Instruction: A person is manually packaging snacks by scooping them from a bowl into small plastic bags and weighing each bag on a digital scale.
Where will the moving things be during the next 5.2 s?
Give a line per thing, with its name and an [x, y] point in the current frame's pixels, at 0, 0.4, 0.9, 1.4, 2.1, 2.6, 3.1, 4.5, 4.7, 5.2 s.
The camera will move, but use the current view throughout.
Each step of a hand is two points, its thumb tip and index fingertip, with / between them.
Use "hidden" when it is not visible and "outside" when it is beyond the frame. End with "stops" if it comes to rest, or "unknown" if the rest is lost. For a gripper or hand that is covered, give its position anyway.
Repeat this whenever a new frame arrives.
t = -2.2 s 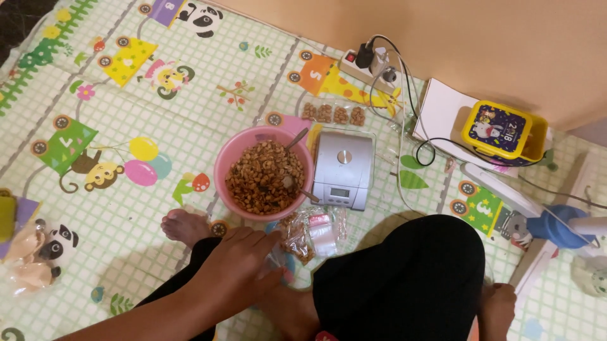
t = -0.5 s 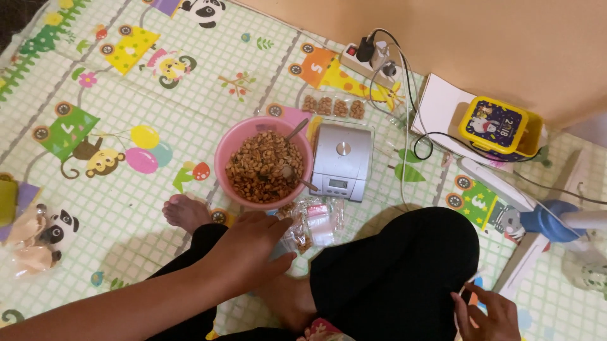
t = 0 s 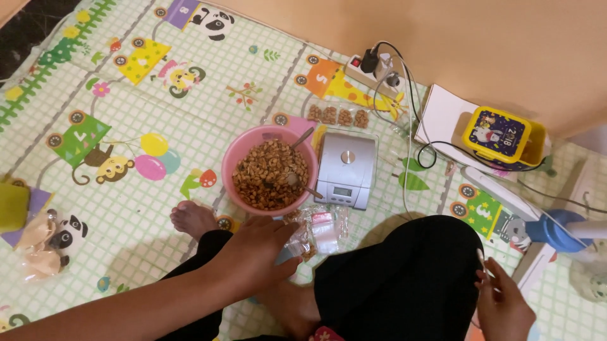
white charging cable: [405, 201] [406, 208] [409, 220] [443, 195] [422, 189] stops
small clear plastic bag: [292, 246] [255, 205] [278, 196] [261, 167] [249, 181] [260, 193] [259, 195] [264, 197] [260, 194] [259, 192]
small metal spoon: [308, 189] [308, 189] [308, 189] [308, 189] [302, 180] [295, 187] [304, 189] [281, 185] [305, 166] [307, 176]
left hand: [293, 261]/[298, 224] [276, 233]/[272, 165] [292, 223]/[291, 163] [276, 180]/[274, 153] [263, 185]/[252, 162] [270, 196]/[263, 179] [268, 201]/[261, 180] [273, 202]/[269, 180] [270, 197]/[264, 177] [267, 195]/[261, 177]

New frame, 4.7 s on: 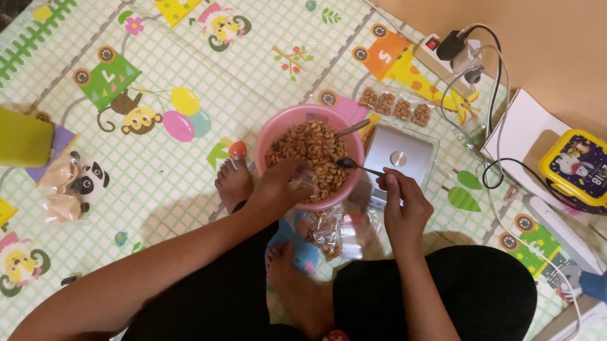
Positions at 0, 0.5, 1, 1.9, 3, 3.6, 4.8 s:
small clear plastic bag: [303, 182] [302, 181] [299, 180] [306, 191] [323, 208] [310, 223] [303, 234]
small metal spoon: [365, 170] [358, 171] [358, 170] [333, 203] [362, 200] [377, 174] [338, 182]
left hand: [313, 188]/[309, 164] [310, 186]/[306, 164] [308, 184]/[304, 163] [313, 204]/[315, 180] [321, 223]/[334, 205] [314, 190]/[336, 223] [321, 225]/[332, 230]
right hand: [392, 177]/[385, 171] [373, 175]/[367, 171] [386, 176]/[375, 173] [346, 217]/[345, 208] [383, 200]/[384, 196] [400, 177]/[403, 177] [355, 183]/[349, 183]

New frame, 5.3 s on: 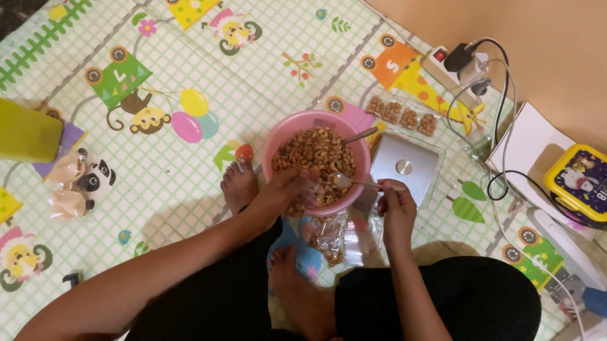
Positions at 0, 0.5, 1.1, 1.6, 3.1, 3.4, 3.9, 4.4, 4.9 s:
small clear plastic bag: [305, 192] [308, 211] [310, 212] [305, 206] [310, 229] [322, 222] [325, 221] [325, 223] [328, 227]
small metal spoon: [362, 184] [353, 201] [354, 178] [353, 179] [339, 222] [363, 211] [367, 217] [370, 220] [382, 212]
left hand: [306, 171]/[317, 176] [314, 187]/[322, 200] [325, 215]/[326, 207] [320, 207]/[320, 204] [325, 204]/[333, 223] [319, 227]/[336, 212] [325, 231]/[340, 211] [324, 232]/[337, 218] [330, 223]/[337, 229]
right hand: [389, 185]/[381, 184] [379, 203]/[370, 202] [362, 181]/[361, 178] [369, 185]/[364, 181] [358, 226]/[352, 222] [382, 217]/[374, 211] [389, 219]/[381, 215] [389, 220]/[382, 220] [410, 211]/[399, 212]

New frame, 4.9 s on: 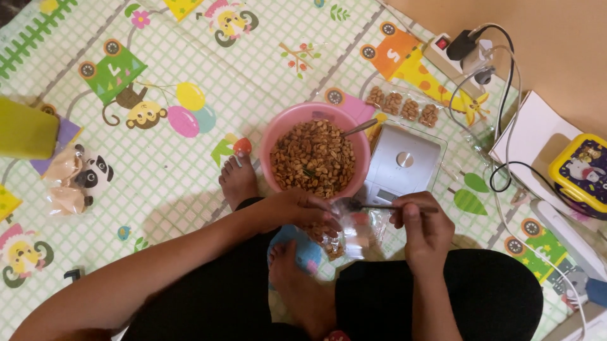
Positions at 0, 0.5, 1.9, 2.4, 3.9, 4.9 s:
small clear plastic bag: [324, 222] [319, 212] [310, 187] [310, 188] [345, 250] [415, 286]
small metal spoon: [377, 207] [361, 165] [354, 190] [362, 186] [372, 194] [372, 194]
left hand: [326, 218]/[334, 224] [323, 192]/[333, 212] [309, 166]/[320, 184] [310, 169]/[321, 178] [339, 252]/[347, 240] [431, 311]/[431, 298]
right hand: [407, 205]/[397, 206] [374, 179]/[369, 170] [375, 200]/[367, 194] [391, 200]/[381, 195] [362, 261]/[364, 245] [428, 299]/[484, 290]

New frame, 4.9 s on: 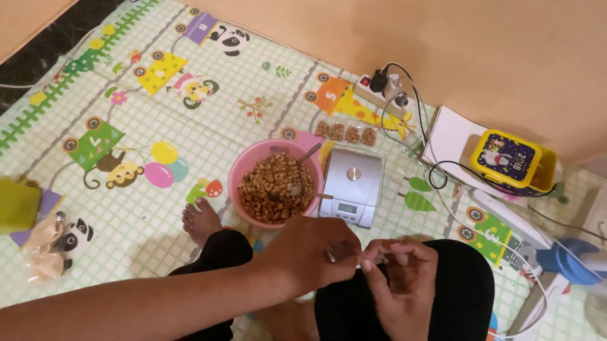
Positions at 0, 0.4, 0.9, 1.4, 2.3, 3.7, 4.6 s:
small clear plastic bag: [349, 258] [361, 255] [383, 260] [372, 243] [303, 262] stops
left hand: [353, 264]/[353, 256] [358, 262]/[360, 253] [365, 259]/[364, 254] [366, 269]/[365, 234] [352, 210]/[356, 208] [338, 242]/[330, 245] [330, 237]/[324, 235]
right hand: [363, 269]/[398, 248] [380, 269]/[418, 266] [404, 271]/[445, 264] [371, 263]/[386, 234] [330, 252]/[339, 240] [353, 231]/[349, 223] [339, 239]/[337, 235]

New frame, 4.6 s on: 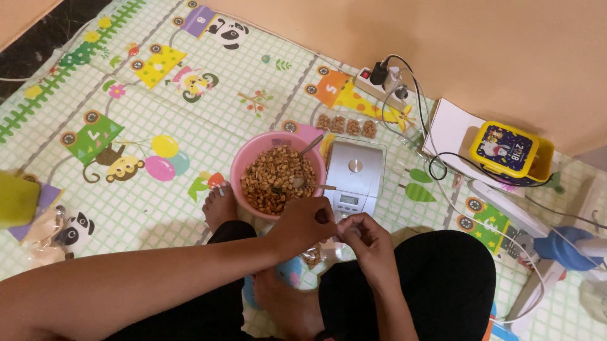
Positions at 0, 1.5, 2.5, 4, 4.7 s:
small metal spoon: [318, 186] [318, 186] [313, 183] [288, 171] [304, 173]
small clear plastic bag: [339, 233] [339, 222] [254, 174] [273, 191] [261, 189]
left hand: [335, 230]/[329, 227] [329, 208]/[322, 205] [269, 180]/[256, 160] [281, 203]/[271, 187] [267, 197]/[259, 181]
right hand: [343, 231]/[341, 228] [365, 230]/[363, 226] [328, 189]/[336, 180] [326, 178]/[320, 177] [321, 183]/[321, 180]

